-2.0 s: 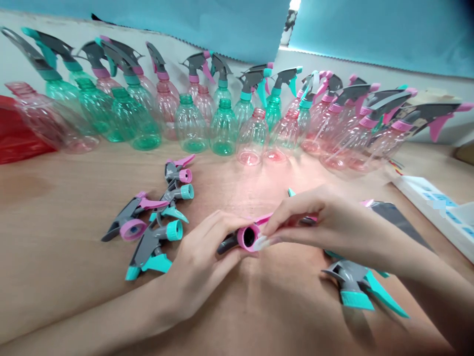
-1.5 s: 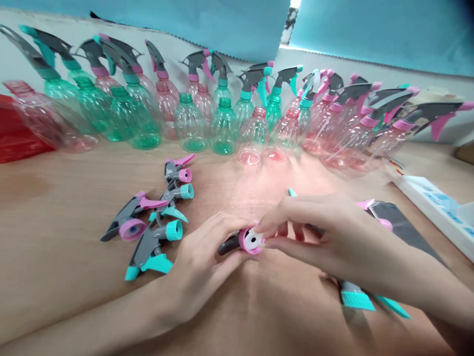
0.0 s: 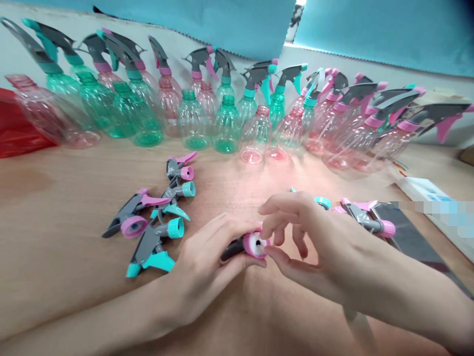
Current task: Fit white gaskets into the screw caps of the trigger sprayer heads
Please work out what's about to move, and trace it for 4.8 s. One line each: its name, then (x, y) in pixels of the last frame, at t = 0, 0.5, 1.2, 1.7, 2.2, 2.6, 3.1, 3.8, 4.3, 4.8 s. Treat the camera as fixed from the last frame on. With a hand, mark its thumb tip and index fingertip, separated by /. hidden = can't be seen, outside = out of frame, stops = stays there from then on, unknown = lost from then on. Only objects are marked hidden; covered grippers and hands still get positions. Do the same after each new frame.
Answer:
grey and pink trigger sprayer head: (247, 244) (247, 246) (250, 248) (239, 273) (128, 201) (141, 204) (145, 198) stops
grey and pink trigger sprayer head: hidden hidden hidden hidden hidden hidden (349, 234) (371, 227) (303, 255) (259, 254)
white ring gasket: (257, 243) (257, 245) (259, 248) (247, 277) (135, 196) (146, 203) (151, 198) stops
left hand: (254, 254)/(262, 236) (255, 257)/(261, 239) (261, 263)/(267, 242) (259, 290)/(265, 262) (144, 209)/(142, 186) (156, 205)/(163, 185) (320, 233)/(317, 224) (356, 241)/(366, 227) (281, 265)/(300, 268) (268, 299)/(271, 251)
right hand: (278, 256)/(263, 225) (277, 259)/(258, 209) (277, 254)/(261, 205) (269, 280)/(257, 224) (272, 277)/(262, 249) (320, 270)/(315, 239) (397, 283)/(389, 260) (398, 240)/(385, 209) (324, 265)/(307, 238) (268, 264)/(265, 241)

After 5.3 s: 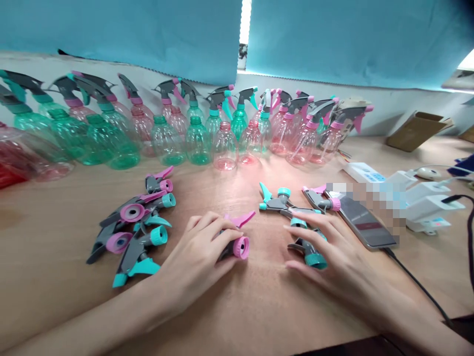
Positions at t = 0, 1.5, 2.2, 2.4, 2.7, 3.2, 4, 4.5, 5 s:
grey and pink trigger sprayer head: (234, 243) (212, 246) (209, 237) (212, 242) (216, 243) (211, 243) stops
left hand: (235, 252)/(242, 242) (213, 257)/(224, 232) (213, 244)/(218, 228) (216, 247)/(219, 234) (218, 251)/(222, 239) (215, 253)/(222, 233) (219, 254)/(224, 236) (219, 253)/(222, 236) (220, 255)/(224, 242)
right hand: (290, 259)/(287, 231) (228, 255)/(240, 238) (230, 243)/(230, 230) (236, 242)/(232, 235) (243, 250)/(235, 252) (232, 230)/(241, 229) (237, 241)/(236, 241) stops

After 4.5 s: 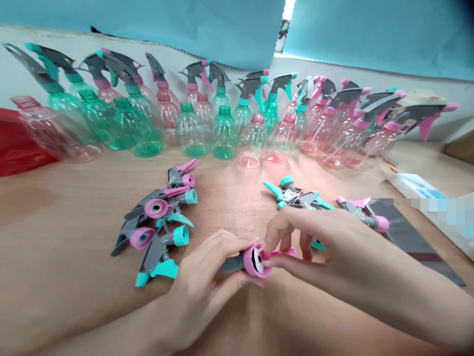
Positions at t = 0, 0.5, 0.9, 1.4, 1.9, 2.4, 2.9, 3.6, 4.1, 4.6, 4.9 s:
grey and pink trigger sprayer head: (247, 261) (249, 263) (248, 261) (251, 265) (250, 263) (246, 255) (161, 184) (167, 198) (169, 194) stops
grey and teal trigger sprayer head: (281, 192) (281, 192) (281, 192) (281, 192) (281, 192) (281, 192) (281, 192) (281, 192) (285, 184) (279, 184) (270, 186)
white ring gasket: (258, 260) (258, 261) (257, 259) (260, 262) (259, 261) (205, 215) (167, 183) (173, 199) (177, 195) stops
left hand: (256, 273)/(259, 252) (255, 274)/(260, 259) (251, 273)/(260, 262) (253, 278)/(262, 264) (252, 275)/(257, 273) (250, 265)/(262, 255) (172, 194)/(162, 171) (198, 207)/(197, 188) (301, 181)/(283, 175) (285, 191)/(285, 178) (274, 200)/(271, 190)
right hand: (276, 262)/(277, 265) (277, 262)/(278, 267) (277, 263)/(271, 261) (274, 268)/(272, 260) (273, 271)/(276, 270) (272, 262)/(264, 269) (271, 294)/(253, 293) (285, 334)/(279, 317) (283, 350)/(273, 324) (282, 342)/(273, 315) (288, 335)/(275, 312)

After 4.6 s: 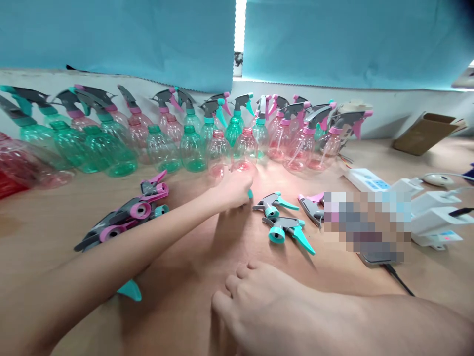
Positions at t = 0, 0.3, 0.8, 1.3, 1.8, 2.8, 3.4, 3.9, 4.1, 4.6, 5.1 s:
grey and teal trigger sprayer head: (247, 191) (237, 194) (218, 225) (219, 247) (222, 254) (218, 253) (216, 241) (209, 230) stops
left hand: (251, 197)/(250, 185) (240, 207)/(237, 197) (213, 238)/(221, 227) (211, 260)/(224, 249) (212, 264)/(223, 264) (209, 262)/(217, 266) (207, 256)/(220, 243) (204, 248)/(212, 232) (205, 249)/(213, 232) (203, 249)/(213, 227) (201, 250)/(211, 229)
right hand: (232, 337)/(229, 314) (239, 329)/(231, 311) (245, 239)/(248, 239) (231, 252)/(230, 250) (237, 261)/(233, 262) (237, 261)/(225, 265) (225, 244)/(217, 244) (218, 245)/(201, 234) stops

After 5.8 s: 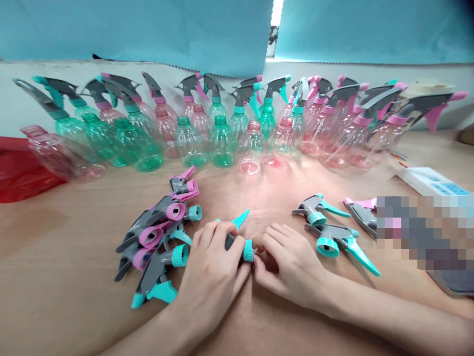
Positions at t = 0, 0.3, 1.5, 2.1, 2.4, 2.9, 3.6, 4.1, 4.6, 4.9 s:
grey and teal trigger sprayer head: (235, 243) (234, 240) (236, 228) (234, 226) (242, 235) (244, 236) (248, 243) (245, 250) (250, 252) (252, 253)
white ring gasket: hidden hidden hidden (256, 228) (244, 241) (246, 237) (249, 243) (248, 246) (253, 250) (254, 250)
left hand: (239, 252)/(243, 252) (239, 247)/(243, 249) (238, 237)/(237, 223) (240, 237)/(239, 219) (243, 246)/(249, 225) (243, 246)/(250, 228) (248, 252)/(252, 239) (249, 254)/(254, 221) (252, 259)/(259, 228) (250, 258)/(262, 225)
right hand: (259, 255)/(260, 261) (263, 249)/(266, 261) (252, 245)/(245, 249) (263, 233)/(272, 243) (254, 239)/(255, 248) (261, 223)/(261, 226) (267, 242)/(278, 246) (261, 253)/(250, 246) (271, 251)/(264, 257) (272, 252)/(261, 259)

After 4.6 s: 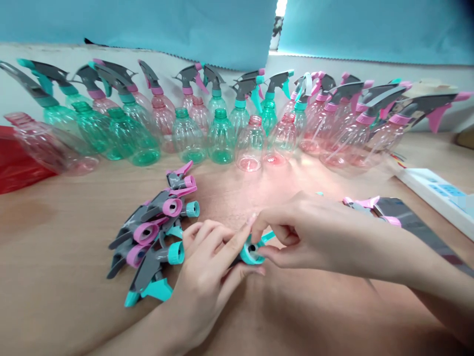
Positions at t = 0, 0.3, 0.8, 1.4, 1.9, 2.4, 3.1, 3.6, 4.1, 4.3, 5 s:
grey and pink trigger sprayer head: (140, 233) (140, 233) (140, 233) (140, 233) (140, 233) (140, 233) (140, 233) (140, 233) (146, 249) (152, 243) (154, 237)
grey and pink trigger sprayer head: (166, 206) (166, 206) (166, 206) (166, 206) (166, 206) (166, 206) (166, 206) (166, 206) (184, 220) (194, 235) (188, 239)
grey and teal trigger sprayer head: (249, 250) (250, 251) (256, 253) (255, 244) (249, 253) (151, 216) (140, 200) (146, 209) (134, 208) stops
white ring gasket: (253, 248) (254, 248) (261, 251) (261, 245) (257, 255) (153, 218) hidden hidden hidden hidden hidden
grey and teal trigger sprayer head: (150, 270) (150, 270) (150, 270) (150, 270) (150, 270) (150, 270) (150, 270) (150, 270) (161, 290) (167, 281) (169, 273)
grey and pink trigger sprayer head: (130, 253) (130, 253) (130, 253) (130, 253) (130, 253) (130, 253) (130, 253) (130, 253) (141, 282) (148, 272) (150, 265)
grey and teal trigger sprayer head: (179, 219) (179, 219) (179, 219) (179, 219) (179, 219) (179, 219) (179, 219) (179, 219) (195, 238) (199, 250) (198, 249)
grey and pink trigger sprayer head: (179, 180) (179, 180) (179, 180) (179, 180) (179, 180) (179, 180) (179, 180) (179, 180) (182, 192) (202, 212) (188, 204)
left hand: (251, 257)/(259, 226) (249, 256)/(263, 223) (252, 258)/(259, 266) (255, 257)/(270, 238) (248, 262)/(259, 247) (160, 229)/(143, 206) (162, 206)/(157, 189) (145, 231)/(154, 201) (170, 305)/(157, 240) (175, 289)/(164, 226) (179, 279)/(169, 227)
right hand: (271, 249)/(263, 256) (272, 251)/(260, 258) (279, 242)/(282, 261) (279, 237)/(275, 257) (281, 247)/(273, 260) (281, 275)/(260, 244) (302, 255)/(285, 219) (230, 231)/(229, 209) (175, 203)/(169, 194) (183, 214)/(175, 203) (199, 261)/(189, 226)

